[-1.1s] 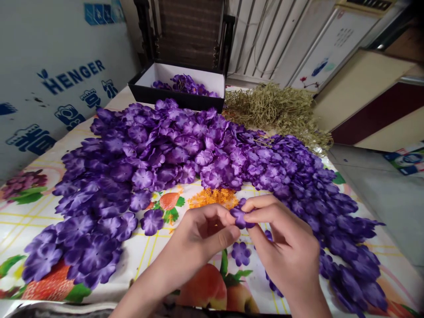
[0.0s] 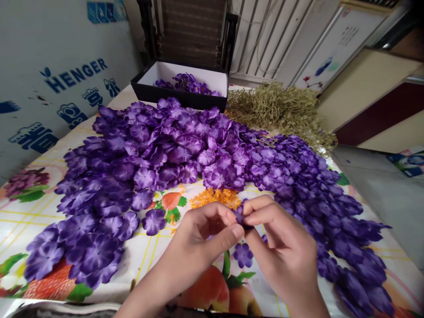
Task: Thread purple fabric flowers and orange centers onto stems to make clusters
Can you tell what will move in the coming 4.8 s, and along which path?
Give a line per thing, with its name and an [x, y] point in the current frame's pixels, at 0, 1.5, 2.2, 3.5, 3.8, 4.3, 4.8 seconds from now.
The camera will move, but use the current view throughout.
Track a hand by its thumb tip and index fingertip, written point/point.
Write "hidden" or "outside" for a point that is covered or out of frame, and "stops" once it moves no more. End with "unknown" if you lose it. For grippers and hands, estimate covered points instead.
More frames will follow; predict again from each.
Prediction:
small purple fabric flower: [241, 215] [238, 214] [242, 214] [233, 222] [238, 220] [240, 232] [233, 229]
left hand: [252, 231]/[241, 230] [234, 216]/[232, 228] [219, 213]/[220, 229] [230, 215]/[230, 225] [238, 221]/[234, 228] [241, 234]/[238, 239] [235, 230]/[234, 237]
right hand: [245, 225]/[249, 233] [245, 210]/[247, 229] [241, 216]/[241, 197] [235, 219]/[242, 223] [239, 214]/[246, 218] [243, 229]/[250, 232] [235, 226]/[242, 224]

